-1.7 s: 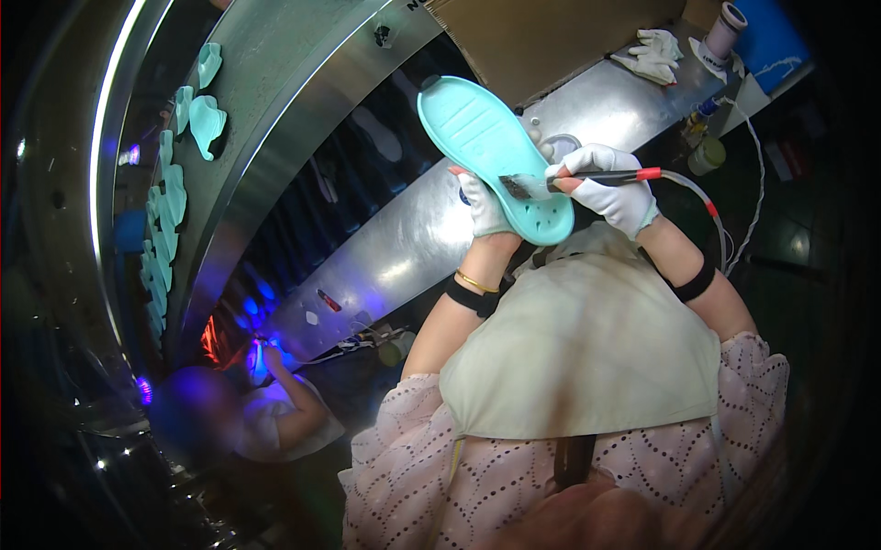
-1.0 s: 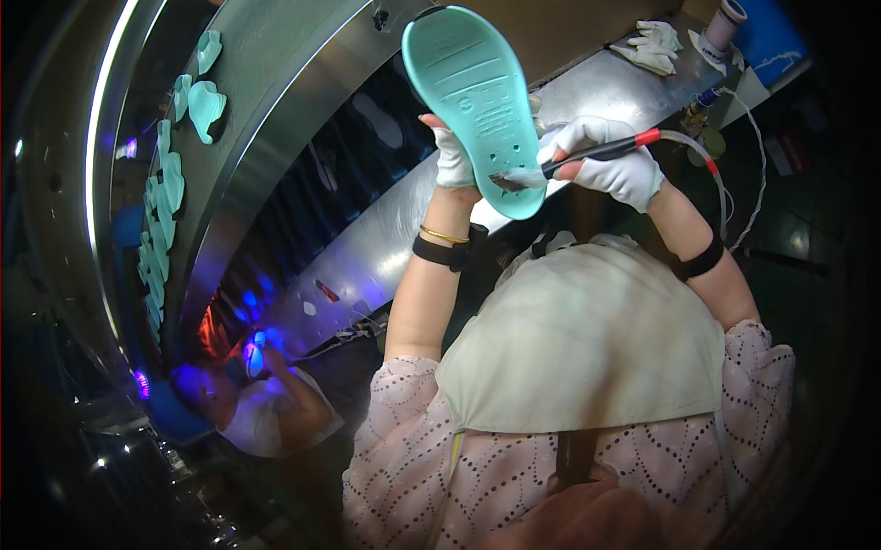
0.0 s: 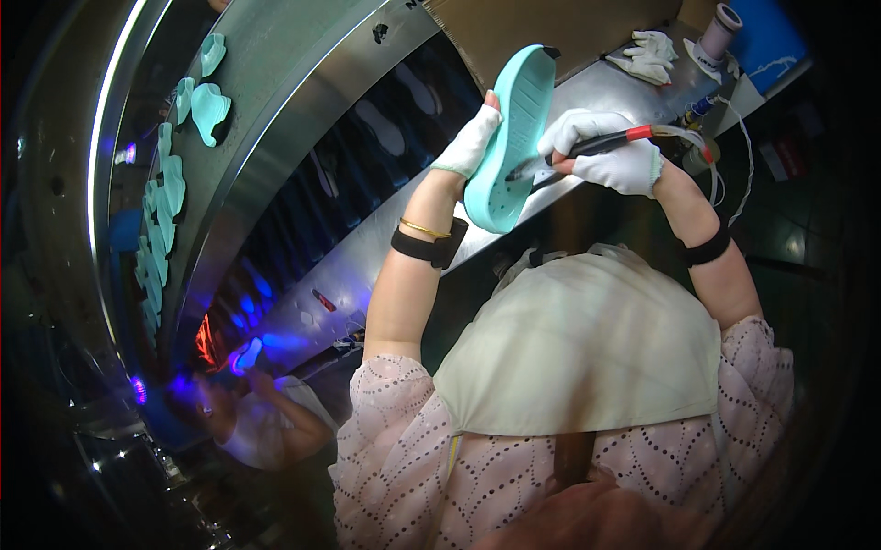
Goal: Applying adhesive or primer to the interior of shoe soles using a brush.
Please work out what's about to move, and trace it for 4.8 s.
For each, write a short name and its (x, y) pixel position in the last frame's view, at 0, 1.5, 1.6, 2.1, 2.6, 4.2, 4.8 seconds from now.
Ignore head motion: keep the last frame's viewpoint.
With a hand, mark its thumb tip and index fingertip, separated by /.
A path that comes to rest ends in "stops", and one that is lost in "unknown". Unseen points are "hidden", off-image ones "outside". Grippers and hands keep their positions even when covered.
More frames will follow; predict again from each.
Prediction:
glue brush with red-taped black handle: (585, 148) (557, 175) (556, 192) (576, 167) (565, 185) (543, 169) (534, 154)
turquoise shoe sole: (513, 137) (490, 155) (485, 154) (487, 142) (488, 110) (471, 131) (465, 151)
left hand: (486, 93)/(519, 112) (436, 139)/(489, 111) (430, 138)/(485, 109) (428, 136)/(495, 109) (428, 127)/(507, 97) (432, 126)/(493, 115) (422, 156)/(486, 135)
right hand: (563, 176)/(568, 167) (538, 185)/(535, 177) (537, 194)/(533, 189) (550, 167)/(550, 164) (538, 192)/(540, 184) (519, 182)/(518, 173) (507, 154)/(507, 156)

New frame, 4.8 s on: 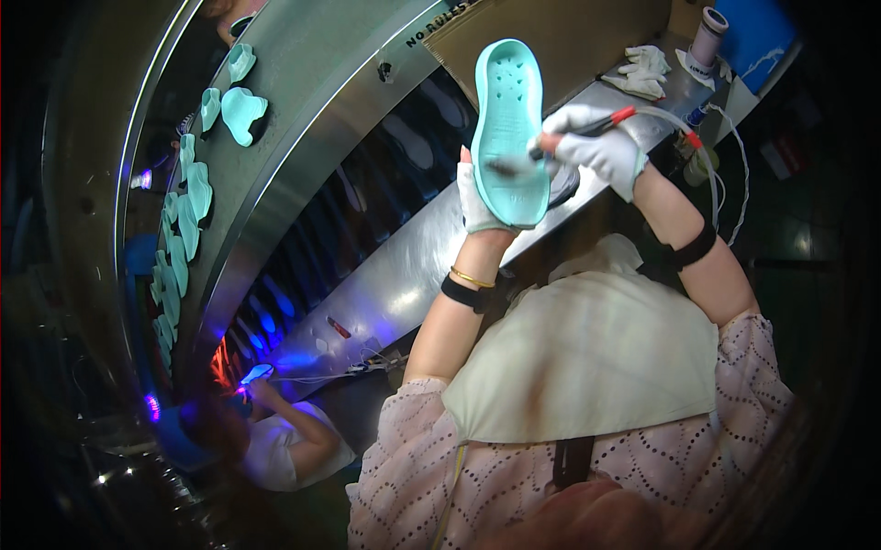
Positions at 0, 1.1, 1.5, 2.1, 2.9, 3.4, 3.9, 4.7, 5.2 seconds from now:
glue brush with red-taped black handle: (567, 140) (571, 156) (539, 116) (596, 127) (572, 129) (524, 140) (506, 215) (541, 234) (528, 254)
turquoise shoe sole: (509, 135) (479, 138) (456, 136) (298, 48) (300, 56) (300, 56) (300, 56) hidden hidden
turquoise shoe sole: (242, 114) (242, 114) (242, 114) (242, 114) (337, 248) (498, 229) (483, 227) (457, 213) (420, 198)
left hand: (462, 149)/(519, 130) (435, 156)/(489, 134) (405, 154)/(473, 118) (313, 67)/(329, 57) (222, 240)/(244, 243) (419, 182)/(484, 152) (405, 184)/(463, 156) (409, 225)/(476, 183) (367, 219)/(444, 161)
right hand: (543, 141)/(543, 145) (546, 160)/(551, 166) (524, 124)/(517, 106) (589, 134)/(580, 113) (571, 132)/(561, 116) (506, 150)/(503, 131) (492, 219)/(481, 206) (522, 246)/(523, 237) (505, 265)/(510, 256)

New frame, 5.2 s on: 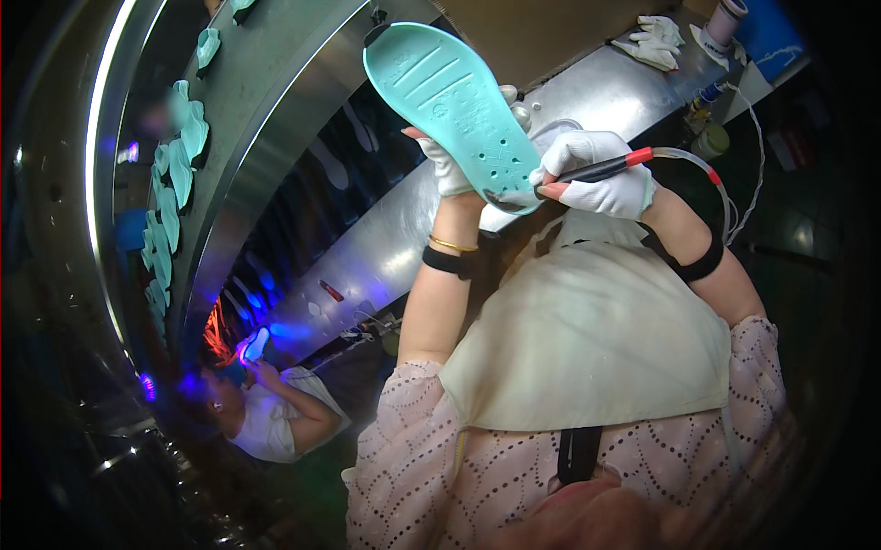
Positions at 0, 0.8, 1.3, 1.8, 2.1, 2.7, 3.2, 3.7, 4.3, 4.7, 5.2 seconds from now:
glue brush with red-taped black handle: (575, 176) (564, 179) (577, 144) (582, 111) (582, 83) (558, 167) (565, 198) (578, 194) (562, 223) (535, 198) (553, 166)
turquoise shoe sole: (457, 115) (502, 125) (504, 138) (455, 144) (528, 160) (494, 151) (481, 152) (494, 118) (475, 117) (513, 133) (498, 155)
left hand: (396, 136)/(482, 81) (470, 85)/(517, 99) (484, 89)/(512, 103) (382, 123)/(447, 101) (481, 137)/(533, 118) (436, 133)/(487, 101) (419, 126)/(477, 95) (436, 132)/(510, 94) (417, 114)/(499, 89) (452, 109)/(501, 111) (453, 125)/(471, 114)
right hand: (550, 187)/(556, 178) (550, 201)/(552, 190) (561, 169)/(565, 164) (576, 123)/(568, 107) (560, 85)/(557, 72) (535, 181)/(535, 168) (544, 203)/(544, 196) (551, 196)/(555, 187) (542, 220)/(544, 214) (527, 226)/(518, 203) (548, 198)/(533, 177)

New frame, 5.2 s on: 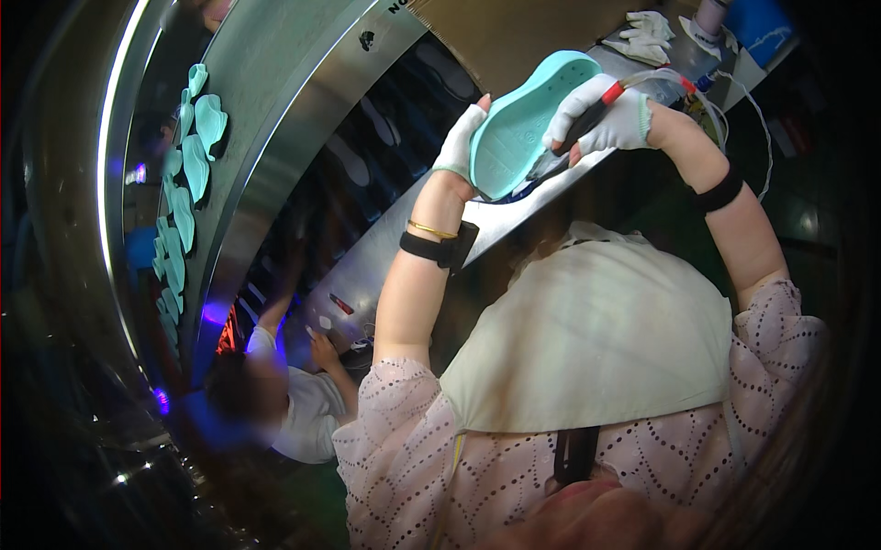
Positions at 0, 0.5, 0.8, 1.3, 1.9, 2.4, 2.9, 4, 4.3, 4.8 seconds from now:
glue brush with red-taped black handle: (575, 131) (565, 130) (542, 145) (576, 34) (579, 116) (559, 82) (558, 79) (590, 83) (560, 126) (528, 132)
turquoise shoe sole: (523, 124) (492, 104) (486, 102) (506, 107) (475, 110) (473, 97) (378, 57) (298, 9) stops
turquoise shoe sole: (209, 122) (209, 122) (209, 122) (209, 122) (209, 122) (209, 122) (209, 122) (253, 206) (473, 240) (514, 197)
left hand: (476, 102)/(489, 95) (447, 118)/(499, 93) (440, 123)/(494, 96) (453, 127)/(517, 99) (432, 123)/(484, 100) (421, 120)/(486, 89) (318, 84)/(384, 29) (155, 274)/(174, 281) (376, 162)/(434, 141) (421, 158)/(483, 118)
right hand: (574, 161)/(557, 142) (542, 129)/(541, 132) (521, 140)/(520, 137) (550, 30)/(549, 27) (570, 126)/(564, 112) (550, 64)/(538, 78) (537, 104)/(526, 71) (577, 92)/(566, 76) (549, 135)/(538, 114) (506, 136)/(498, 111)

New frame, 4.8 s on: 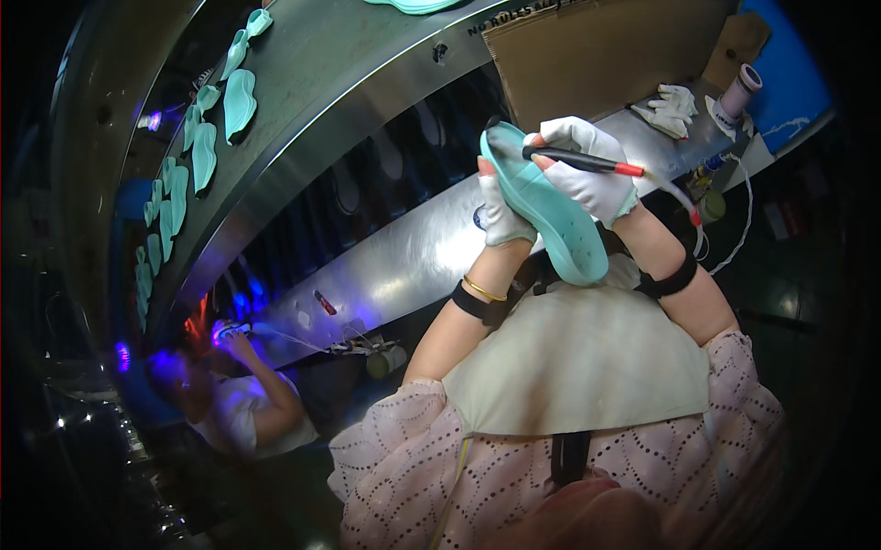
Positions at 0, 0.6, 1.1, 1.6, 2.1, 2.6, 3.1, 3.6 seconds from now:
glue brush with red-taped black handle: (564, 157) (568, 223) (588, 213) (575, 231) (575, 237) (575, 218) (597, 205) (603, 158)
turquoise shoe sole: (542, 206) (517, 216) (508, 189) (469, 164) (517, 168) (516, 182) (494, 166) (535, 214)
left hand: (468, 159)/(524, 141) (452, 162)/(527, 150) (460, 191)/(529, 163) (411, 176)/(499, 133) (464, 142)/(541, 155) (499, 137)/(533, 158) (457, 141)/(503, 140) (501, 190)/(544, 178)
right hand: (546, 156)/(545, 135) (558, 223)/(555, 214) (569, 223)/(569, 212) (553, 238)/(557, 229) (557, 265)/(557, 246) (558, 241)/(563, 235) (580, 223)/(584, 213) (581, 155)/(584, 149)

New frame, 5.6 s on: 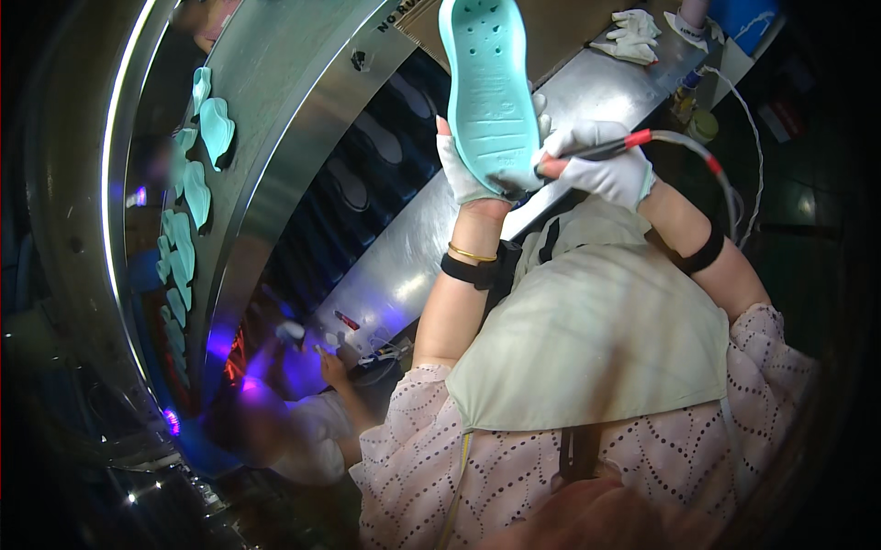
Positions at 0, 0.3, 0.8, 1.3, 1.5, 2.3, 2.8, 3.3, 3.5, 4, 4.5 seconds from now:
glue brush with red-taped black handle: (571, 158) (568, 185) (545, 169) (572, 140) (552, 131) (546, 113) (530, 97) (564, 149) (554, 126) (529, 93) (507, 101)
turquoise shoe sole: (491, 96) (485, 94) (522, 115) (513, 140) (503, 113) (488, 123) (483, 133) (471, 137) (474, 132) (459, 139) (406, 137)
left hand: (432, 115)/(496, 78) (427, 108)/(497, 80) (459, 101)/(497, 98) (468, 108)/(494, 108) (446, 108)/(502, 101) (450, 140)/(496, 115) (445, 150)/(504, 119) (427, 152)/(477, 129) (426, 149)/(475, 125) (407, 162)/(466, 131) (364, 164)/(408, 128)
right hand: (547, 171)/(548, 164) (548, 196)/(549, 190) (540, 197)/(529, 178) (567, 173)/(554, 155) (534, 155)/(530, 145) (517, 115)/(521, 109) (513, 100)/(512, 89) (549, 155)/(544, 141) (532, 139)/(539, 132) (514, 96)/(504, 93) (497, 120)/(483, 100)

